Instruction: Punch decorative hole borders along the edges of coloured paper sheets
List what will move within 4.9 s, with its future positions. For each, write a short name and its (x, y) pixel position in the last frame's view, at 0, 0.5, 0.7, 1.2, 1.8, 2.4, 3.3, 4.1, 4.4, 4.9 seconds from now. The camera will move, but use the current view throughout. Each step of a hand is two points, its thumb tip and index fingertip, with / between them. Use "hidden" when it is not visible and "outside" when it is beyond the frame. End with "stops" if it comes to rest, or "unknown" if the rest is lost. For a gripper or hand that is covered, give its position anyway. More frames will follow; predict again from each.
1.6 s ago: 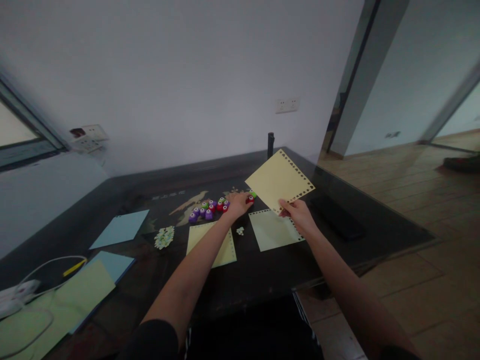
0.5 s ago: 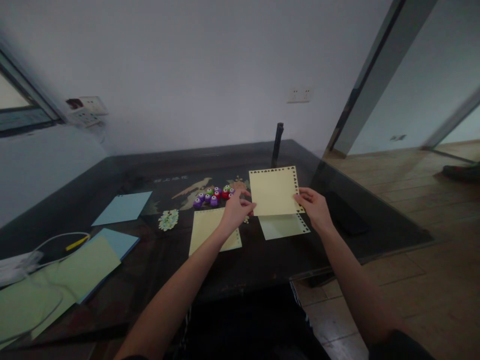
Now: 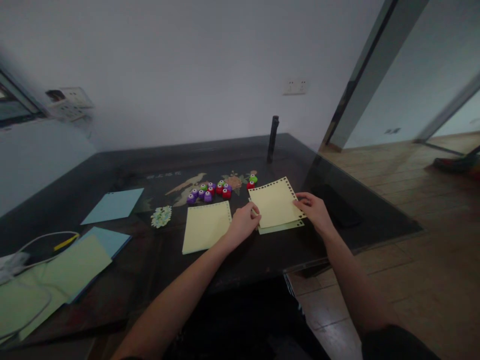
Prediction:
left hand: (258, 218)/(258, 216) (258, 222)/(259, 219) (258, 222)/(260, 221) (254, 219)/(262, 215) (259, 222)/(264, 215) (259, 223)/(264, 216) (202, 205)/(208, 202) (209, 215)/(210, 204) (209, 215)/(210, 204) (209, 216)/(206, 206)
right hand: (292, 202)/(293, 198) (291, 206)/(291, 201) (291, 207)/(291, 201) (291, 208)/(291, 202) (291, 208)/(291, 201) (293, 212)/(291, 206) (240, 204)/(238, 203) (223, 213)/(222, 203) (223, 213)/(221, 203) (224, 211)/(225, 206)

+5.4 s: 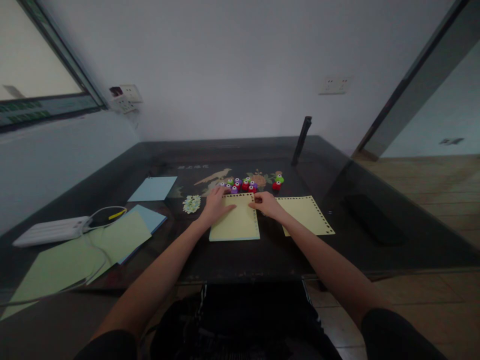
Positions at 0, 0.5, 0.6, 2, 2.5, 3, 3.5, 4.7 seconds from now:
yellow paper sheet with punched border: (235, 216) (239, 199) (242, 196) (240, 185) (217, 172) (205, 170) (208, 169) (236, 181)
small purple craft punch: (234, 190) (234, 190) (234, 190) (234, 190) (234, 190) (234, 190) (229, 191) (271, 198)
left hand: (234, 205)/(231, 191) (230, 196)/(228, 187) (235, 202)/(235, 196) (232, 198)/(234, 203) (218, 187)/(219, 191) (211, 184)/(212, 185) (213, 184)/(215, 186) (239, 199)/(240, 202)
right hand: (251, 205)/(254, 207) (255, 192)/(255, 190) (258, 187)/(261, 189) (265, 178)/(259, 189) (259, 183)/(257, 191) (251, 195)/(251, 198) (228, 192)/(239, 191) (271, 202)/(269, 194)

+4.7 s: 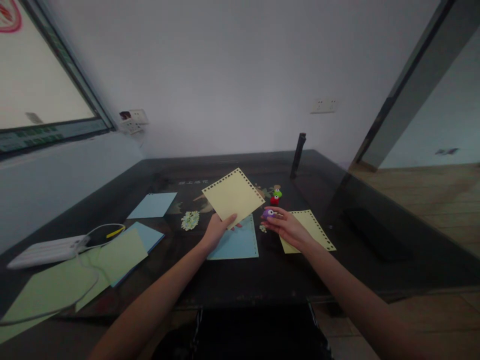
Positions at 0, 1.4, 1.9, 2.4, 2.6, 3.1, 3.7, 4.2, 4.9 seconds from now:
yellow paper sheet with punched border: (233, 197) (240, 198) (240, 197) (241, 198) (241, 198) (239, 197) (241, 200) stops
left hand: (237, 215)/(238, 218) (244, 221)/(245, 219) (245, 221)/(245, 220) (244, 221)/(245, 220) (244, 221)/(245, 219) (244, 220)/(244, 219) (245, 222)/(245, 223) (245, 224)/(245, 227) (244, 224)/(245, 228)

